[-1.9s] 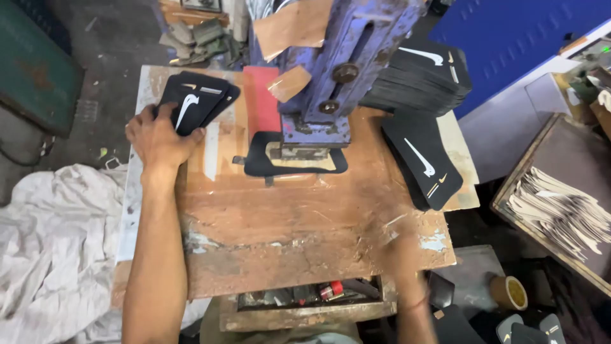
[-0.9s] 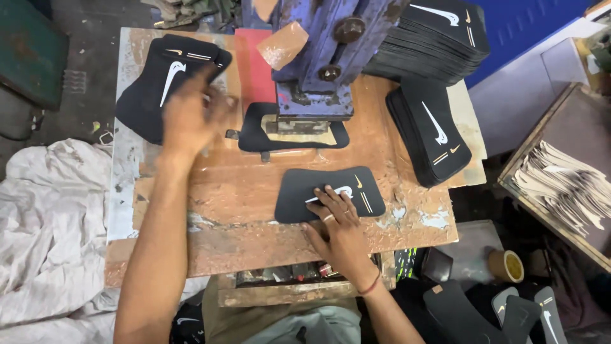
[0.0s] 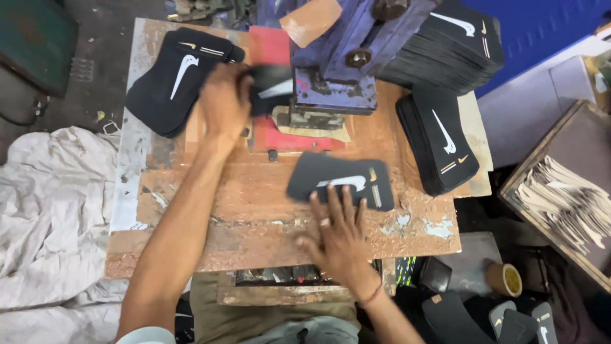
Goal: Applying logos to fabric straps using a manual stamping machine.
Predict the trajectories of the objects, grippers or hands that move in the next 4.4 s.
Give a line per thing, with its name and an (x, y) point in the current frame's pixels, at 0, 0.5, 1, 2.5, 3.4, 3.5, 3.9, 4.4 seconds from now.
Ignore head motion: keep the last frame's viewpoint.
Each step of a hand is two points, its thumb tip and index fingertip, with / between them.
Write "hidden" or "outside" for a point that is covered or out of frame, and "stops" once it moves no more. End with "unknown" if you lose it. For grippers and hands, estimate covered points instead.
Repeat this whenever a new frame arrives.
black strap with white swoosh logo: (270, 90) (213, 48) (213, 45) (188, 69) (183, 78) (183, 78) hidden hidden
black strap with white swoosh logo: (340, 182) (306, 130) (303, 131) (303, 131) (310, 128) (284, 105) (212, 50) (211, 44)
black strap with white swoosh logo: (442, 137) (442, 137) (442, 137) (333, 198) (328, 196) (333, 184) (305, 130) (307, 129)
left hand: (245, 77)/(244, 68) (159, 49)/(155, 43) (159, 49)/(156, 44) (178, 67)/(160, 39) (269, 110)/(266, 97) (258, 95)/(257, 83) (157, 52)/(154, 45) (155, 47)/(151, 40)
right hand: (298, 239)/(314, 195) (258, 181)/(270, 141) (291, 232)/(297, 194) (317, 221)/(325, 203) (284, 253)/(305, 207) (290, 236)/(311, 191) (265, 183)/(275, 141) (248, 178)/(262, 137)

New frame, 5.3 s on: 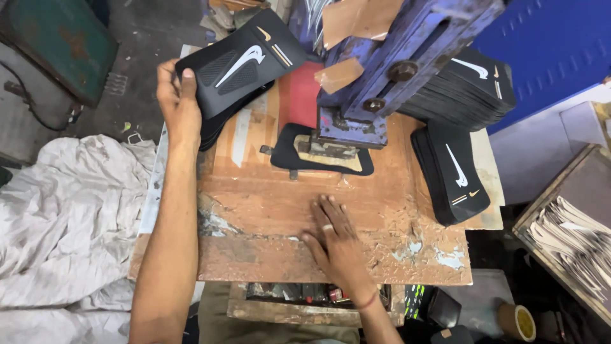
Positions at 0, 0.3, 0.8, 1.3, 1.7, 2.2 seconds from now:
black strap with white swoosh logo: (240, 66) (238, 64) (235, 78) (227, 79) (229, 74) (230, 71)
left hand: (189, 69)/(188, 67) (186, 68)/(184, 66) (183, 80)/(178, 71) (176, 82)/(167, 70) (179, 75)/(176, 68) (180, 73)/(179, 68)
right hand: (305, 235)/(315, 202) (418, 265)/(422, 254) (401, 245)/(405, 241) (394, 245)/(398, 239) (427, 283)/(433, 278) (438, 297)/(438, 294)

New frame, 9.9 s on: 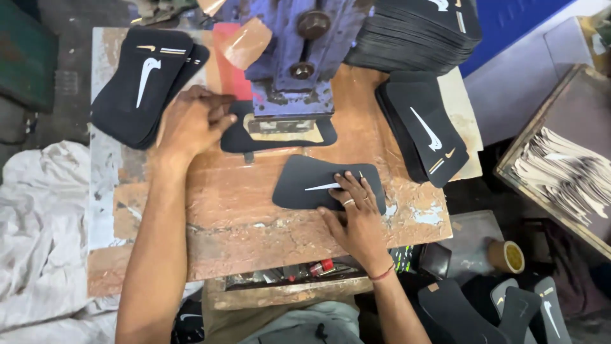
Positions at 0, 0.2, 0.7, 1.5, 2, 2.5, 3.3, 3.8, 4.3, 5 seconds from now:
black strap with white swoosh logo: (279, 130) (277, 132) (212, 61) (162, 44) (159, 45) (150, 79) (144, 99) (144, 99) hidden hidden
black strap with white swoosh logo: (328, 185) (327, 186) (323, 139) (280, 131) (280, 131) (280, 131) (280, 131) (282, 129) (180, 54) (167, 44)
black strap with white swoosh logo: (427, 132) (427, 132) (427, 132) (427, 132) (427, 132) (433, 123) (312, 192) (310, 193) (285, 120) (280, 128)
left hand: (229, 116)/(227, 94) (232, 125)/(229, 104) (174, 69)/(174, 62) (100, 56)/(97, 53) (97, 62)/(90, 55) (108, 92)/(101, 72) (201, 100)/(190, 69) (238, 124)/(232, 112) (128, 66)/(124, 58) (96, 57)/(91, 55)
right hand: (321, 210)/(332, 195) (321, 210)/(330, 196) (282, 181)/(305, 138) (265, 227)/(263, 189) (278, 234)/(279, 202) (408, 138)/(425, 119) (302, 214)/(309, 203) (284, 242)/(293, 206) (252, 177)/(264, 135) (270, 233)/(272, 195)

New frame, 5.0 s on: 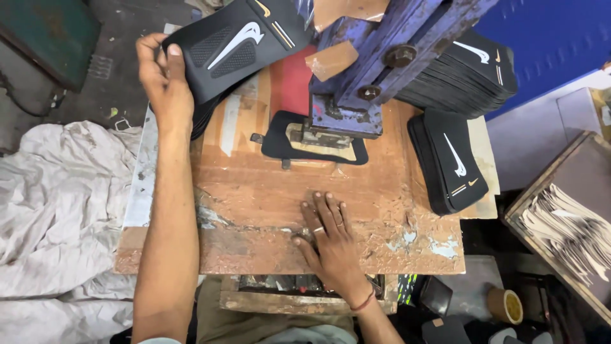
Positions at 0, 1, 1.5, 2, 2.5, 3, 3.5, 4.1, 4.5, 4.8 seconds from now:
black strap with white swoosh logo: (236, 46) (230, 43) (218, 54) (203, 74) (203, 74) hidden hidden hidden hidden hidden
black strap with white swoosh logo: (314, 141) (314, 141) (314, 141) (314, 141) (316, 130) (229, 43) (229, 42) (223, 41) (214, 50) (212, 61)
black strap with white swoosh logo: (453, 159) (443, 163) (341, 210) (342, 202) (345, 195) (319, 143) stops
black strap with white swoosh logo: hidden hidden (455, 163) (455, 163) (455, 163) (455, 163) (455, 163) (455, 163) (446, 171) (343, 212)
black strap with white swoosh logo: hidden hidden hidden hidden hidden hidden hidden hidden (468, 166) (391, 183)
left hand: (174, 45)/(169, 42) (170, 47)/(166, 44) (165, 59)/(158, 52) (273, 107)/(269, 99) (282, 113)/(278, 102) (178, 52)/(173, 47) (174, 50)/(167, 44) (170, 55)/(158, 48) (165, 73)/(153, 55) (168, 72)/(156, 57)
right hand: (296, 240)/(305, 203) (434, 182)/(440, 171) (331, 229)/(339, 214) (322, 227)/(333, 218) (300, 250)/(320, 208) (272, 192)/(286, 154) (293, 248)/(303, 211) (352, 232)/(364, 203) (428, 205)/(430, 189) (342, 242)/(346, 223)

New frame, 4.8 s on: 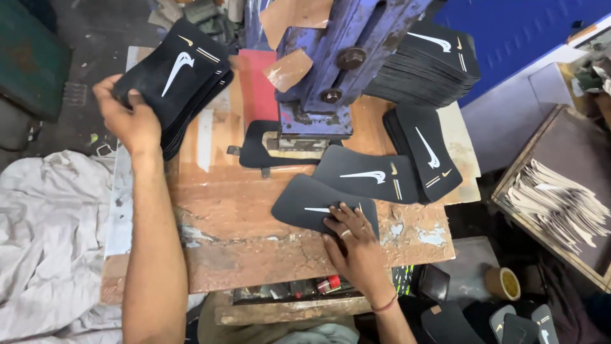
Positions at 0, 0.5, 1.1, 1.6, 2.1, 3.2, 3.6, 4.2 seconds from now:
black strap with white swoosh logo: (289, 148) (289, 148) (297, 145) (218, 73) (199, 63) (197, 60) stops
black strap with white swoosh logo: (324, 209) (457, 167) (437, 159) stops
black strap with white swoosh logo: (366, 176) (366, 176) (336, 203) (338, 195) (295, 143) stops
left hand: (135, 92)/(120, 78) (171, 93)/(151, 63) (260, 134)/(257, 119) (174, 76)/(174, 67) (149, 71)/(147, 61) (145, 70)/(144, 63) stops
right hand: (325, 238)/(327, 219) (489, 184)/(489, 169) (314, 234)/(322, 211) (303, 252)/(311, 210) (257, 197)/(264, 155) (286, 230)/(289, 200) stops

